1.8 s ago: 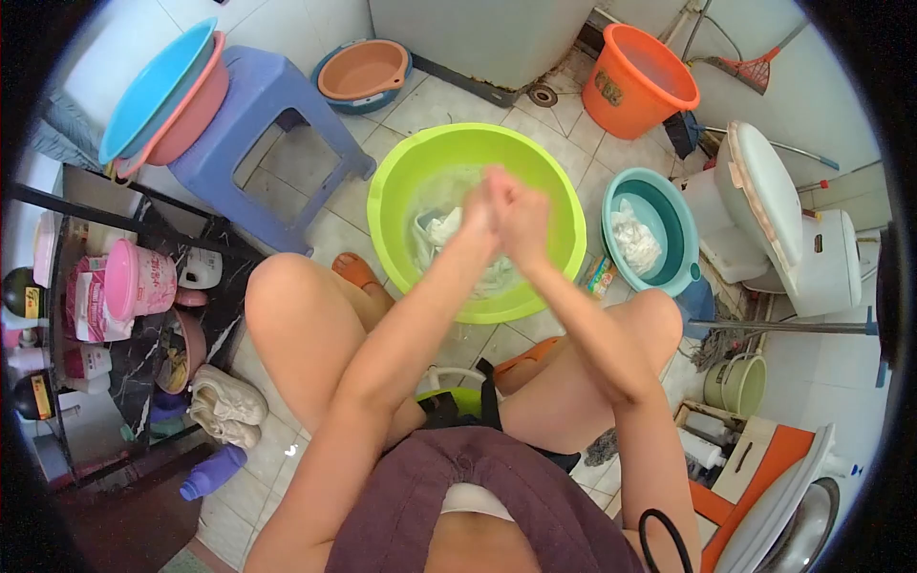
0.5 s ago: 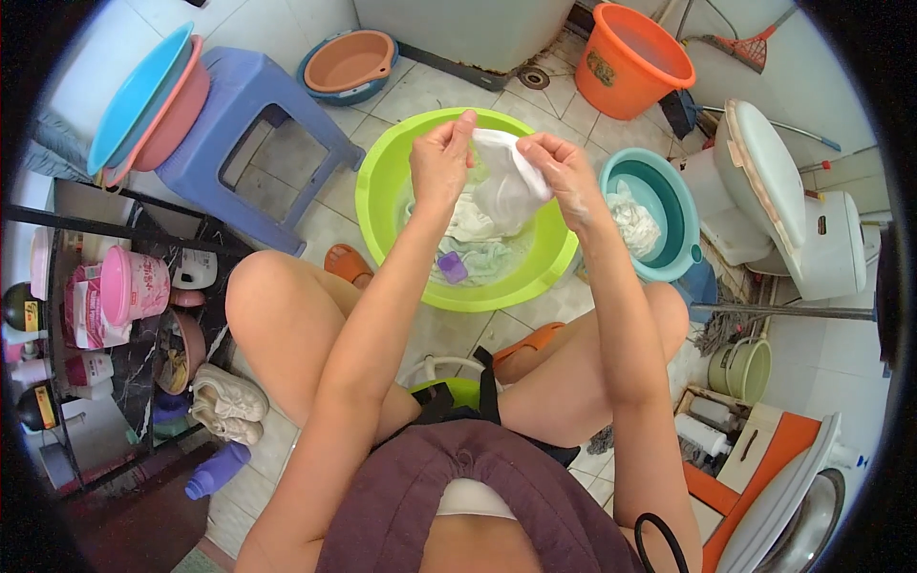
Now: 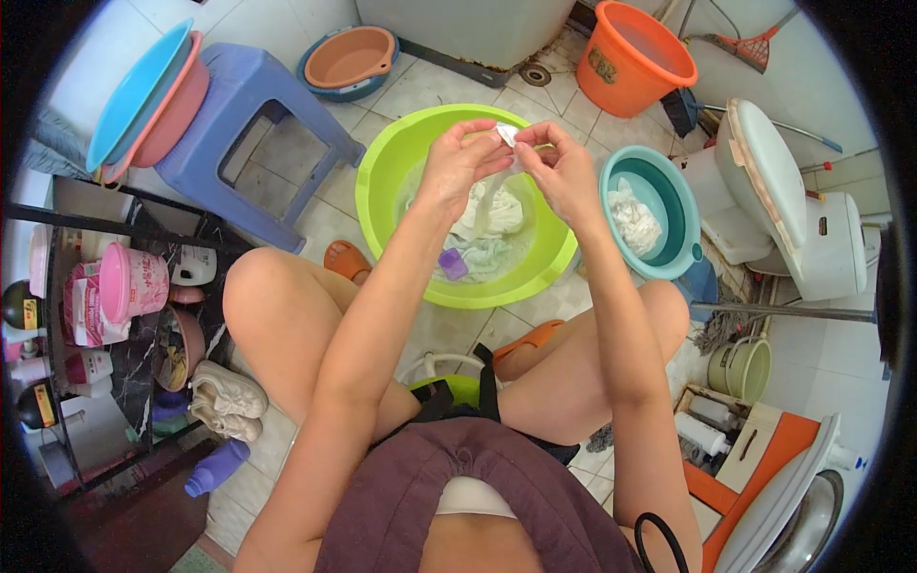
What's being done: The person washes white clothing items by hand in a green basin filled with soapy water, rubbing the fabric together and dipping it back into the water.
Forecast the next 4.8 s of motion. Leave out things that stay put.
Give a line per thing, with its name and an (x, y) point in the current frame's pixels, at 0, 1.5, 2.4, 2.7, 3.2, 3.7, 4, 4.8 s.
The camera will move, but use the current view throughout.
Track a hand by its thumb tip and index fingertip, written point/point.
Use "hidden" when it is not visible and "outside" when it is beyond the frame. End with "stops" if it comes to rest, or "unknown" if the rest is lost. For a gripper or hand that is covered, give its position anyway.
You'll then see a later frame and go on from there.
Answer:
white garment: (494, 193) (502, 202) (494, 214) (509, 190) (447, 165) (455, 167) (462, 155) (471, 203)
left hand: (497, 133)/(494, 127) (511, 160)/(521, 168) (483, 155)/(500, 162) (520, 153)/(528, 169) (425, 105)/(444, 103) (442, 107)/(460, 110) (426, 102)/(445, 106) (500, 163)/(512, 168)
right hand: (518, 149)/(526, 144) (487, 158)/(496, 158) (500, 142)/(505, 156) (525, 121)/(519, 141) (513, 139)/(507, 152) (474, 159)/(466, 158) (517, 138)/(510, 148) (512, 138)/(513, 160)

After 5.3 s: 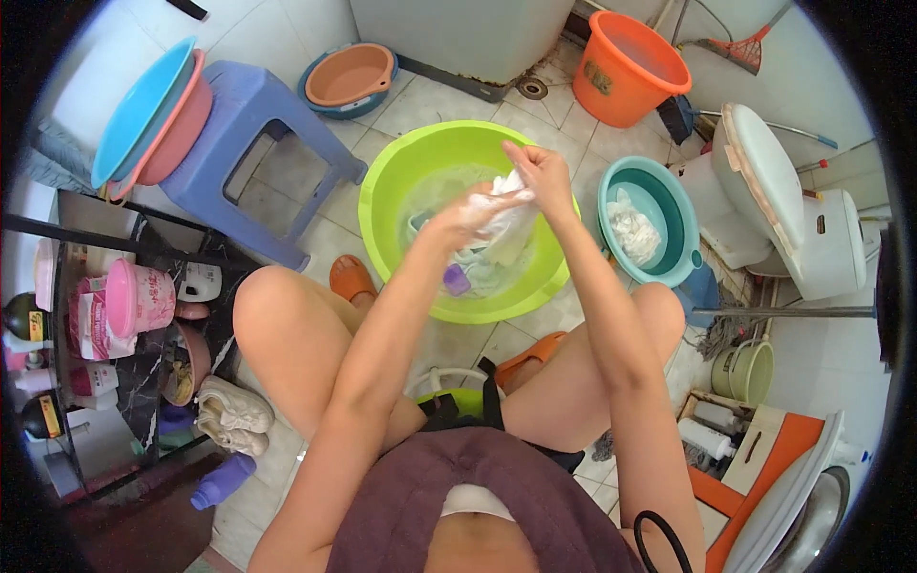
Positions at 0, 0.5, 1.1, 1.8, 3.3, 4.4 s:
white garment: (502, 208) (470, 190) (480, 220) (471, 220) (482, 219) (492, 221)
left hand: (515, 181)/(519, 199) (443, 137)/(452, 143) (494, 183)/(509, 186) (482, 184)/(497, 189) (481, 186)/(495, 194) (460, 202)/(471, 206)
right hand: (512, 151)/(518, 169) (498, 191)/(496, 200) (489, 175)/(492, 183) (491, 183)/(502, 188) (486, 186)/(490, 203) (463, 187)/(464, 202)

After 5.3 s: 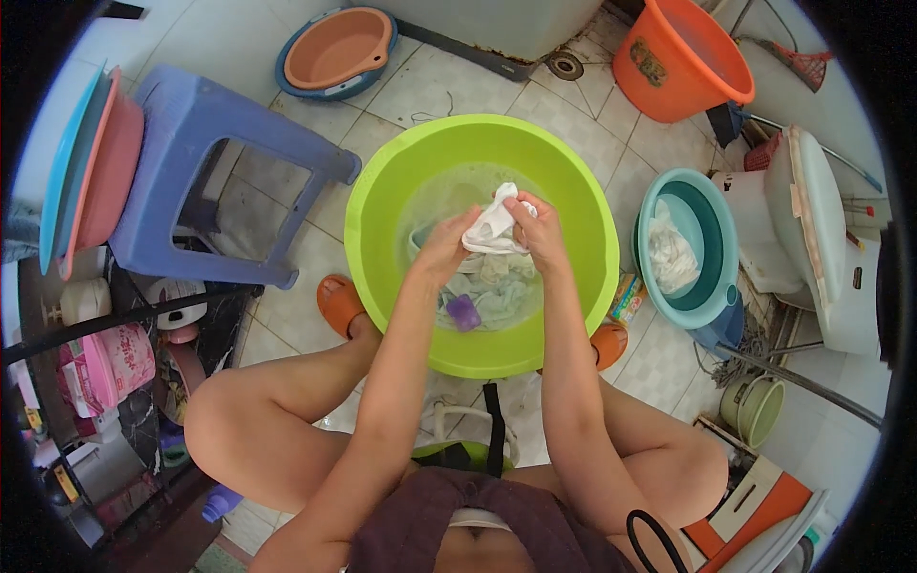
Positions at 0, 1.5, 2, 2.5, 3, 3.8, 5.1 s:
white garment: (496, 232) (488, 248) (479, 232) (481, 237) (490, 219) (491, 208) (533, 204)
left hand: (477, 207)/(489, 212) (470, 200)/(479, 202) (470, 194)/(484, 202) (470, 203)/(481, 206) (452, 197)/(435, 195) (428, 180)/(443, 188) (416, 167)/(405, 157)
right hand: (509, 202)/(504, 205) (494, 219)/(496, 212) (487, 187)/(491, 199) (496, 218)/(506, 208) (565, 201)/(564, 201) (591, 210)/(577, 205) (712, 156)/(699, 149)

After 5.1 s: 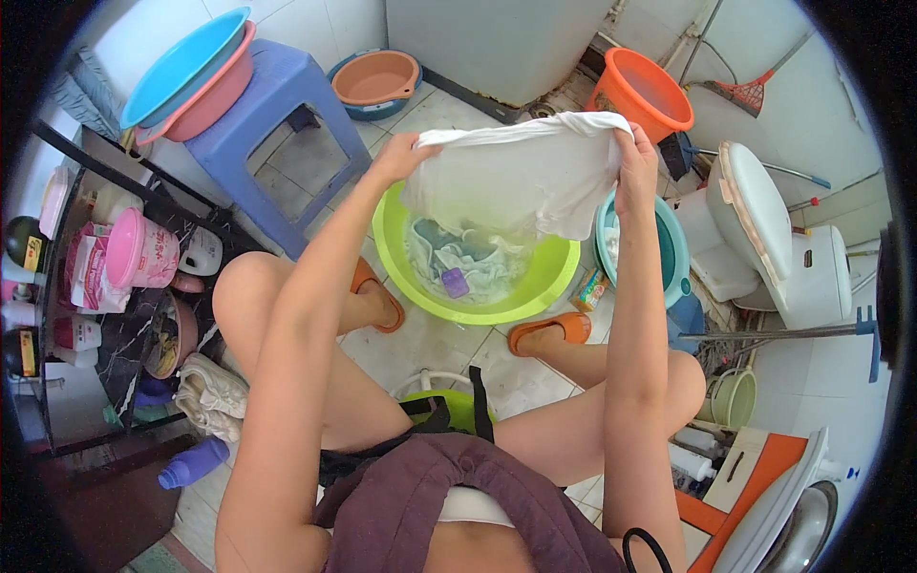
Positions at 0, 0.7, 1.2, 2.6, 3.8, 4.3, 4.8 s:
white garment: (516, 172) (514, 172) (526, 179) (525, 205) (502, 214) (484, 226) (487, 227)
purple soap bar: (454, 282) (454, 282) (454, 282) (454, 282) (454, 282) (454, 282) (487, 254)
left hand: (437, 152)/(429, 149) (525, 119)/(531, 116) (472, 186)/(463, 191) (445, 215)/(444, 217) (451, 175)/(462, 172) (434, 171)/(457, 177) (456, 192)/(467, 183)
right hand: (620, 125)/(613, 124) (535, 151)/(539, 131) (573, 138)/(568, 139) (603, 158)/(597, 163) (524, 198)/(526, 205) (446, 293)/(449, 276) (449, 297)/(447, 292)

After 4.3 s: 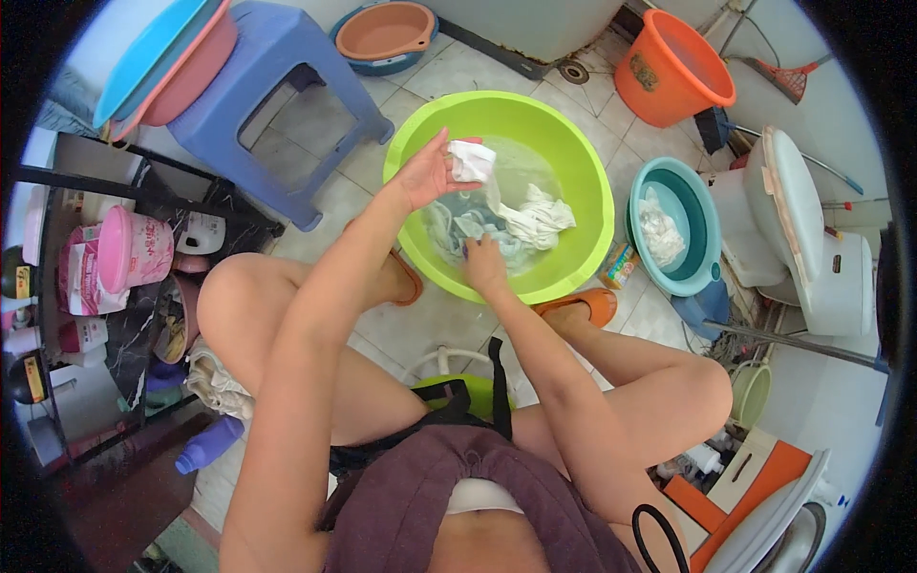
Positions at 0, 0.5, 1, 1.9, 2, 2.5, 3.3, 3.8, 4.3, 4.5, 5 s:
white garment: (509, 198) (512, 199) (502, 184) (550, 222) (567, 223) (521, 219) (538, 215) (557, 231) (525, 222) (489, 245) (494, 237)
purple soap bar: (470, 249) (508, 225) (557, 194) (515, 195) (541, 188) (535, 201) (494, 213) hidden hidden hidden (555, 206)
left hand: (452, 135)/(479, 142) (477, 160)/(490, 149) (486, 171)/(506, 150) (473, 176)/(523, 196) (490, 184)/(534, 204) (508, 204)/(517, 208) (460, 197)/(482, 198) (518, 194)/(542, 190) (449, 184)/(503, 196) (473, 193)/(527, 214) (471, 190)/(520, 206)
right hand: (465, 263)/(468, 245) (468, 266)/(466, 261) (554, 181)/(551, 163) (509, 185)/(511, 182) (529, 183)/(527, 184) (533, 182)/(525, 187) (465, 221)/(464, 217) (498, 196)/(500, 192) (481, 207)/(485, 199) (513, 203)/(516, 201) (538, 201)/(543, 193)

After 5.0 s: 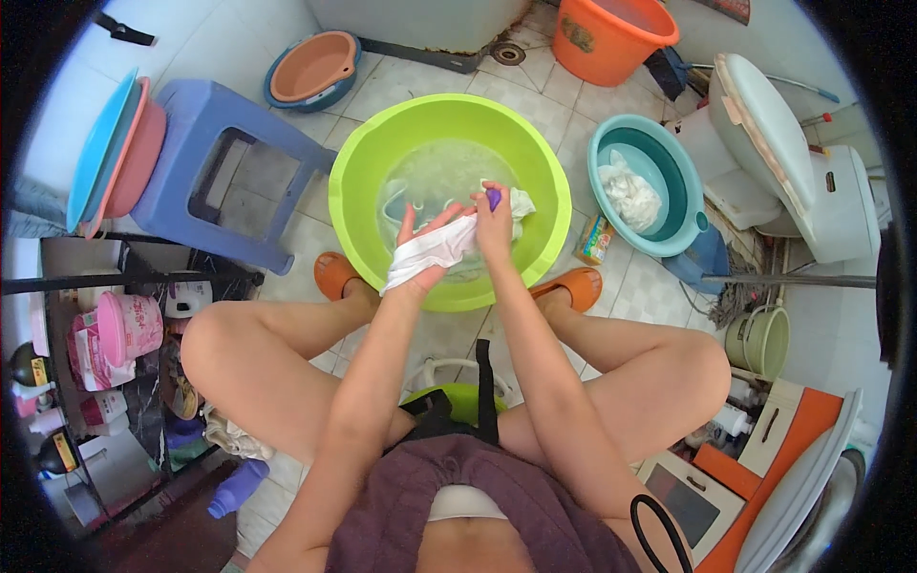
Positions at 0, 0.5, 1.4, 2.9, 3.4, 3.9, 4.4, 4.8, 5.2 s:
white garment: (444, 244) (461, 225) (436, 228) (481, 211) (465, 215) (450, 216) (488, 210) (483, 212) (462, 223)
purple soap bar: (493, 198) (581, 234) hidden (512, 290) (512, 290) (512, 290) (512, 290) hidden hidden
left hand: (407, 204)/(462, 206) (419, 230)/(422, 225) (420, 184)/(462, 192) (437, 197)/(456, 199) (442, 196)/(444, 181) (402, 210)/(416, 216) (458, 211)/(467, 219) (461, 227)/(464, 222) (428, 196)/(439, 189)
right hand: (483, 196)/(487, 186) (571, 227)/(578, 227) (464, 198)/(466, 208) (441, 196)/(450, 209) (475, 200)/(475, 202) (381, 249)/(400, 243) (446, 214)/(461, 222) (498, 163)/(491, 179) (476, 182)/(472, 182)

